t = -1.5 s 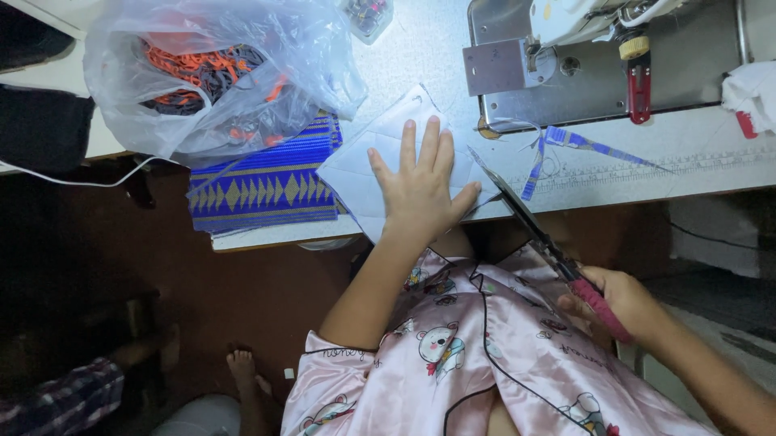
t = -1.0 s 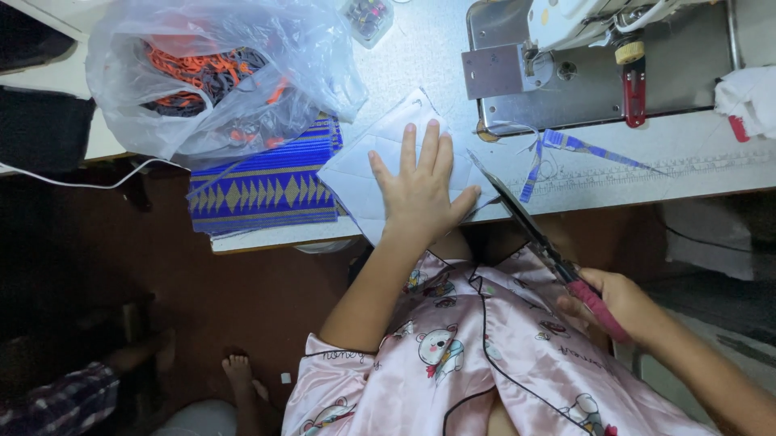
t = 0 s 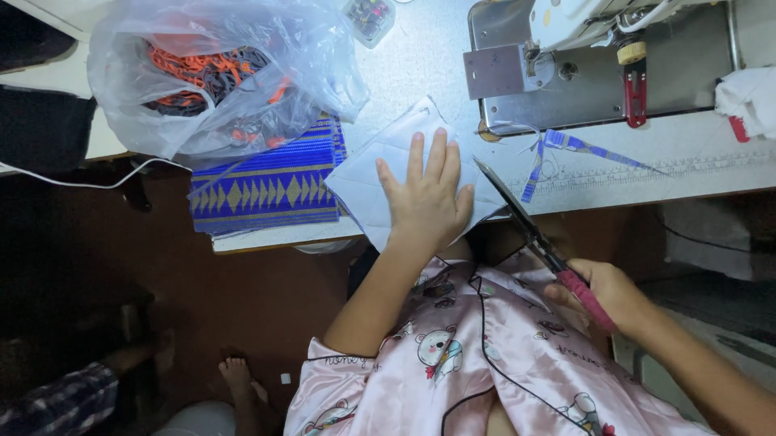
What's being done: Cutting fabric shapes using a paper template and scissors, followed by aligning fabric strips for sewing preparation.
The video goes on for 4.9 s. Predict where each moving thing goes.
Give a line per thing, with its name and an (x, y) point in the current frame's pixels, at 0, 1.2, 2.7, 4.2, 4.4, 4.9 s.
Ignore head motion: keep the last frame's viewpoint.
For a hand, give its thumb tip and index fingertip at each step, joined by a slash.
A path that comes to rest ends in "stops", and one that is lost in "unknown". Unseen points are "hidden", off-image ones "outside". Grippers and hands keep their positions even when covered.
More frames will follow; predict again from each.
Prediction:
large scissors with pink and black handles: (543, 247) (543, 244) (525, 219) (521, 211) stops
left hand: (470, 185)/(453, 143) (461, 187)/(449, 146) (459, 190)/(451, 150) stops
right hand: (541, 290)/(568, 298) (547, 292)/(568, 297) (533, 269)/(561, 273) (522, 253)/(555, 260) stops

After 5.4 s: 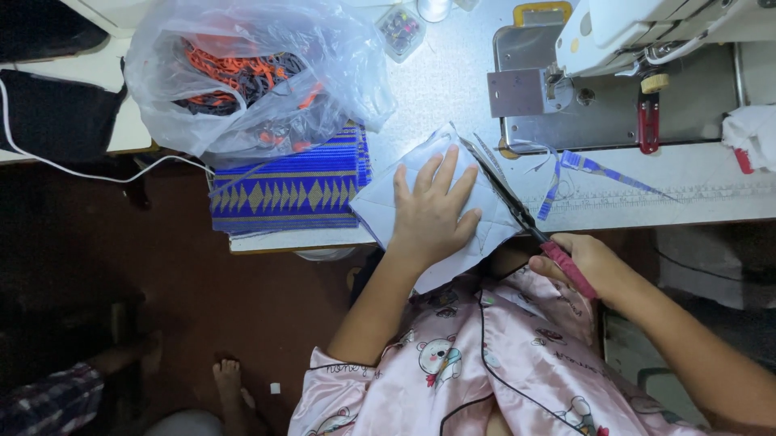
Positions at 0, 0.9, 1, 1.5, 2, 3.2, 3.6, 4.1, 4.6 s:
white quilted fabric square: (438, 207) (439, 212) (440, 211) (447, 215) (445, 218) (440, 219) (441, 220) (442, 219) (418, 216)
large scissors with pink and black handles: (529, 223) (532, 220) (531, 220) (526, 221) (521, 221) (513, 219) (513, 217) (591, 221) (654, 184)
thin pale fabric trimming: hidden hidden hidden hidden hidden hidden hidden (538, 152) (587, 143)
left hand: (477, 210)/(474, 171) (444, 148)/(436, 135) (450, 144)/(443, 135) (456, 147)/(452, 122) (459, 153)/(454, 117) (461, 157)/(467, 130) (462, 160)/(466, 130) (445, 143)/(447, 107) (429, 140)/(432, 108)
right hand: (525, 261)/(555, 272) (532, 267)/(557, 273) (530, 268)/(558, 273) (524, 271)/(546, 269) (521, 271)/(539, 265) (511, 267)/(532, 263) (512, 261)/(534, 264) (581, 266)/(606, 273) (630, 206)/(645, 217)

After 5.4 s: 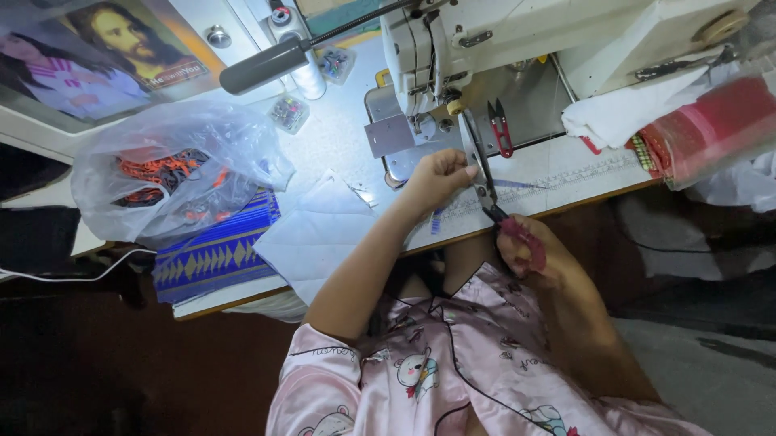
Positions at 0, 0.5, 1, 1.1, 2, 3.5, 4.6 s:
white quilted fabric square: (324, 236) (324, 236) (324, 236) (324, 236) (331, 240) (322, 235) (342, 203)
large scissors with pink and black handles: (491, 202) (538, 185) (535, 128) (546, 124) (550, 136) stops
blue patterned fabric offcut: (467, 188) (467, 188) (451, 183) (445, 184) (406, 181) (435, 198) (486, 196)
thin pale fabric trimming: (473, 170) (421, 164) (375, 182) (375, 182) (375, 182) hidden hidden
left hand: (476, 174)/(475, 170) (436, 182)/(441, 173) (472, 231)/(467, 186) (463, 227)/(453, 186) (367, 246)/(331, 206) (364, 240)/(328, 204) (357, 230)/(341, 203)
right hand: (496, 234)/(505, 242) (540, 222)/(552, 219) (529, 173)/(559, 166) (546, 161)/(568, 154) (381, 212)/(383, 169) (435, 199)/(417, 187) (497, 187)/(476, 190)

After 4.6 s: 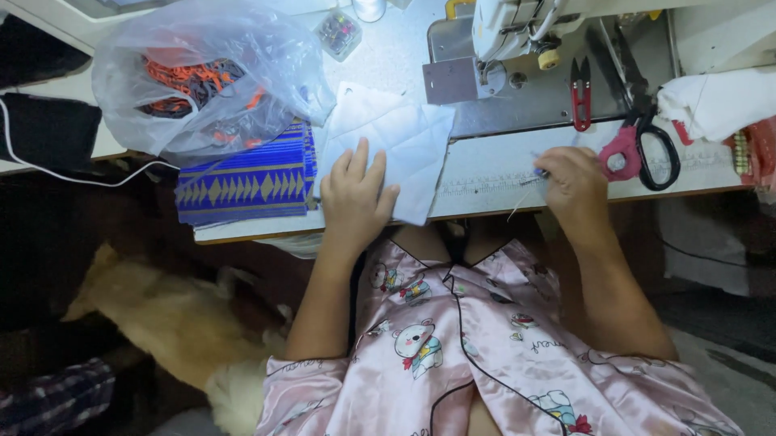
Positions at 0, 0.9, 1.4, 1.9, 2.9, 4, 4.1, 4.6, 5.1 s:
blue patterned fabric offcut: (542, 172) (731, 199) outside outside hidden hidden hidden hidden hidden
red fabric in clear wrapping: (761, 155) (761, 155) (761, 155) (761, 155) (761, 155) (761, 155) (761, 155) (761, 155) (764, 128)
left hand: (395, 186)/(383, 153) (335, 195)/(337, 173) (343, 188)/(335, 169) (536, 257)/(543, 239) outside outside outside outside (774, 190)/outside
right hand: (559, 165)/(534, 164) (530, 227)/(518, 213) outside outside outside outside outside outside outside

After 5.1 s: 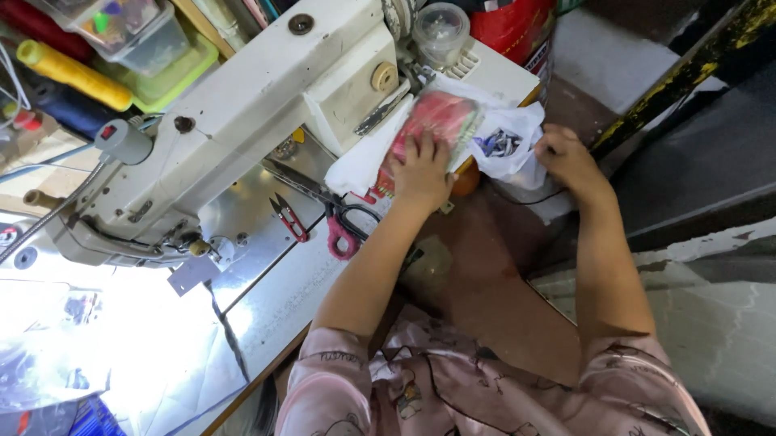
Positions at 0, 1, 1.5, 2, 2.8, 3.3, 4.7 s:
white quilted fabric square: (176, 361) (176, 361) (176, 361) (176, 361) (176, 361) (184, 364) (192, 351)
red thread snips: (290, 218) (290, 218) (290, 218) (290, 218) (290, 218) (288, 219) (233, 297)
small white plastic scrap bag: (508, 143) (516, 157) (503, 156) (492, 183) stops
red fabric in clear wrapping: (429, 139) (426, 157) stops
left hand: (455, 174)/(442, 142) (514, 140)/(524, 122) (478, 311)/(480, 306) (381, 309)/(376, 292) outside (188, 357)/(178, 348) (203, 320)/(199, 324)
right hand: (535, 153)/(534, 150) (530, 139)/(532, 133) (506, 189)/(506, 175) (328, 334)/(306, 303) (207, 354)/(195, 318) (284, 238)/(279, 220) (227, 316)/(225, 291)

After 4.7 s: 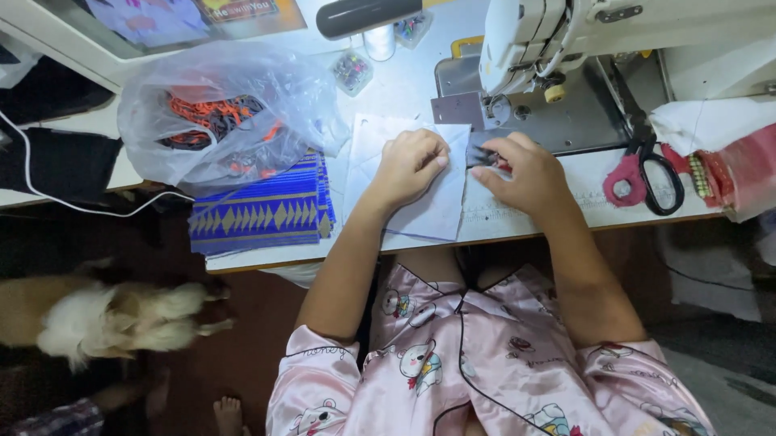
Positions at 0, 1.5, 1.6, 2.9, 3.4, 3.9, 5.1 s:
white quilted fabric square: (407, 178) (406, 179) (406, 178) (400, 176) (398, 172) (399, 167) (391, 177)
red thread snips: (491, 159) (498, 212) (496, 224) (591, 97) stops
left hand: (447, 159)/(441, 161) (426, 153)/(423, 132) (425, 151)/(422, 130) (410, 147)/(407, 125) (408, 144)/(408, 121) (406, 139)/(407, 116) (453, 239)/(476, 234)
right hand: (477, 172)/(486, 148) (501, 205)/(470, 185) (497, 218)/(467, 205) (454, 211)/(460, 170) (433, 51)/(414, 33) (416, 20)/(416, 5) (458, 255)/(454, 209)

